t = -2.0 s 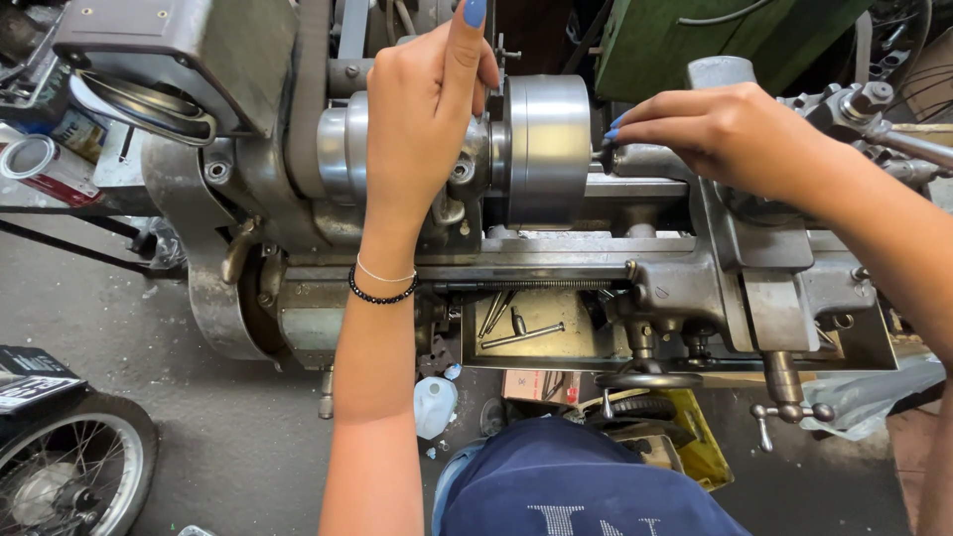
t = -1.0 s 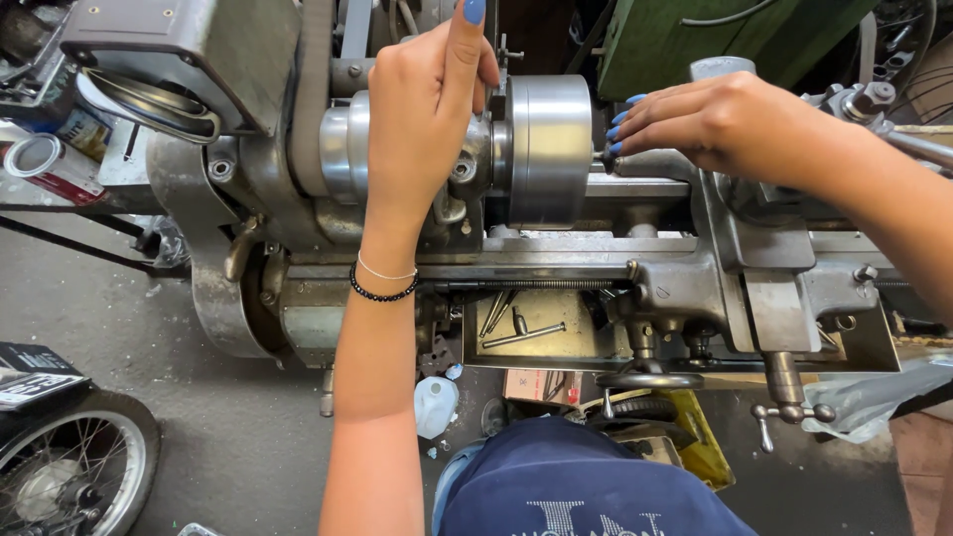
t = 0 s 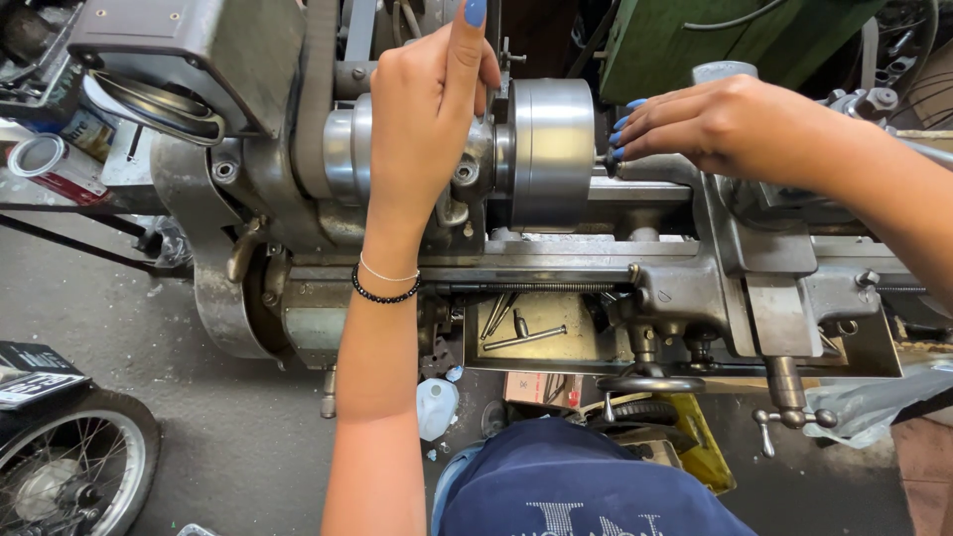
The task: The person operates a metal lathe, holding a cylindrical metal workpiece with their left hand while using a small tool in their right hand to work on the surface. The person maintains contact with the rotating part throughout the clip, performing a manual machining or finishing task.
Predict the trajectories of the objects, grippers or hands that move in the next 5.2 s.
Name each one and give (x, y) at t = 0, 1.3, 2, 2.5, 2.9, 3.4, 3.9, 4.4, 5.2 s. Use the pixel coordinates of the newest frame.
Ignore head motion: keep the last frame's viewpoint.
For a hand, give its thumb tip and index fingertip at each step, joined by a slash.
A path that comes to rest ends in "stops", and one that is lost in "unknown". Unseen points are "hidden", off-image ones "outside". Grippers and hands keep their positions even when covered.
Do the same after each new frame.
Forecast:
right hand: (682, 132)/(623, 160) (674, 140)/(623, 166) (659, 162)/(622, 167) (665, 161)/(625, 163) (664, 166)/(624, 166) (668, 169)/(621, 167) (701, 105)/(658, 115) (670, 126)/(633, 137) (668, 142)/(632, 152)

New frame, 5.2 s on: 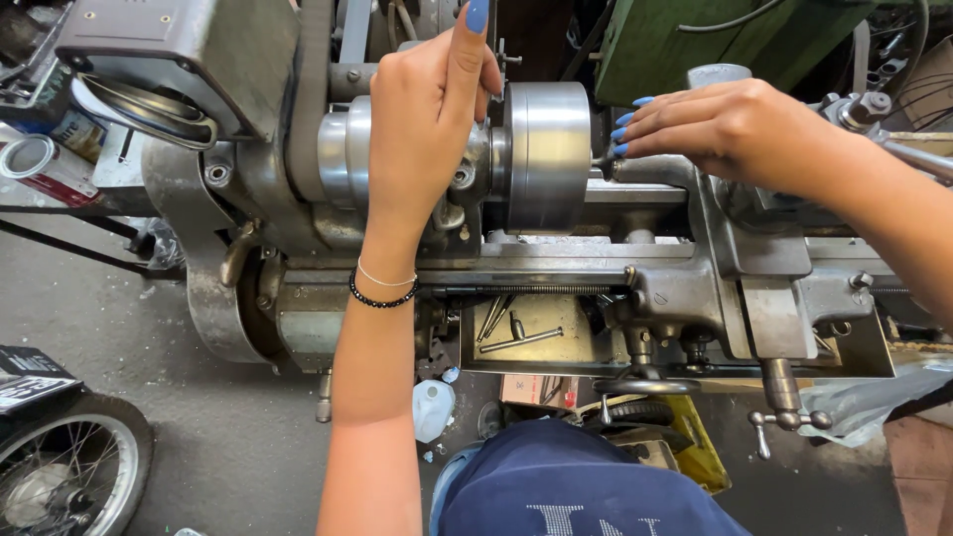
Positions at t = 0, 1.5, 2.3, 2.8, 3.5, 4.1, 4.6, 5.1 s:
right hand: (664, 145)/(628, 154) (670, 139)/(626, 158) (685, 140)/(622, 166) (667, 157)/(623, 166) (664, 166)/(623, 168) (659, 168)/(625, 171) (653, 171)/(622, 173) (652, 171)/(631, 176)

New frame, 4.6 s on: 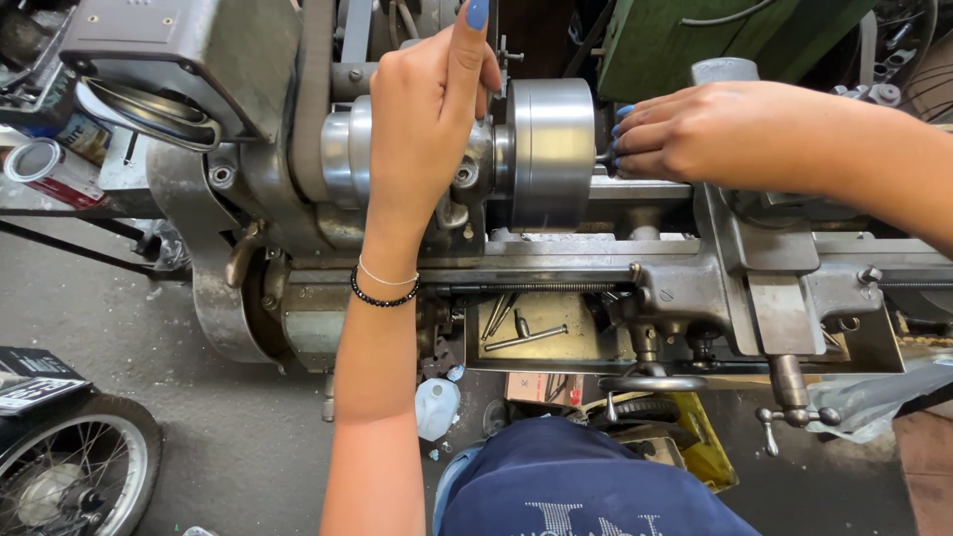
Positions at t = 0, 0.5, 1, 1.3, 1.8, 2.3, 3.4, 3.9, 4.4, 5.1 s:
small folded piece of dark sandpaper: (610, 164) (612, 163) (635, 126) (651, 99) (645, 111) (636, 123) (629, 141) (630, 143) (632, 143) (692, 127)
right hand: (657, 167)/(626, 169) (656, 167)/(635, 172) (702, 117)/(659, 97) (662, 110)/(649, 79) (648, 125)/(652, 93) (652, 134)/(653, 111) (647, 155)/(644, 134) (646, 156)/(644, 135) (645, 155)/(643, 134) (715, 121)/(711, 100)

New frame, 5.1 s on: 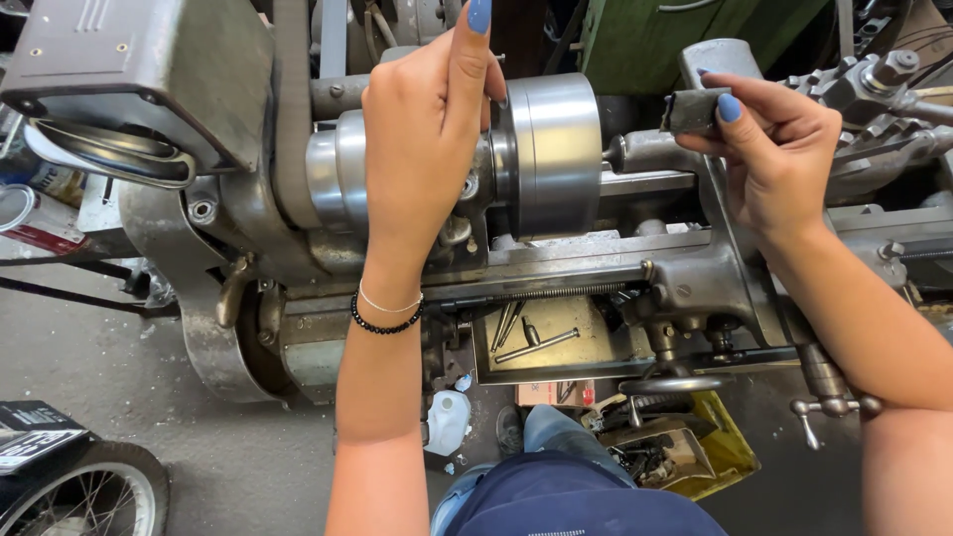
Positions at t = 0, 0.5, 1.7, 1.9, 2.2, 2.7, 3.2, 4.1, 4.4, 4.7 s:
small folded piece of dark sandpaper: (695, 113) (693, 124) (717, 226) (708, 215) (688, 166) (672, 115) (678, 123) (673, 130) (672, 126) (642, 121)
left hand: (477, 24)/(489, 116) (477, 21)/(489, 115) (758, 196)/(731, 202) (737, 170)/(740, 173) (700, 107)/(698, 105) (535, 42)/(524, 72) (526, 41)/(516, 85) stops
right hand: (721, 105)/(712, 83) (720, 115)/(704, 87) (736, 193)/(765, 143) (727, 199)/(748, 144) (718, 150)/(727, 113) (705, 121)/(676, 88) (693, 122)/(689, 113) (678, 132)/(677, 104) (681, 124)/(687, 106) (664, 124)/(667, 117)

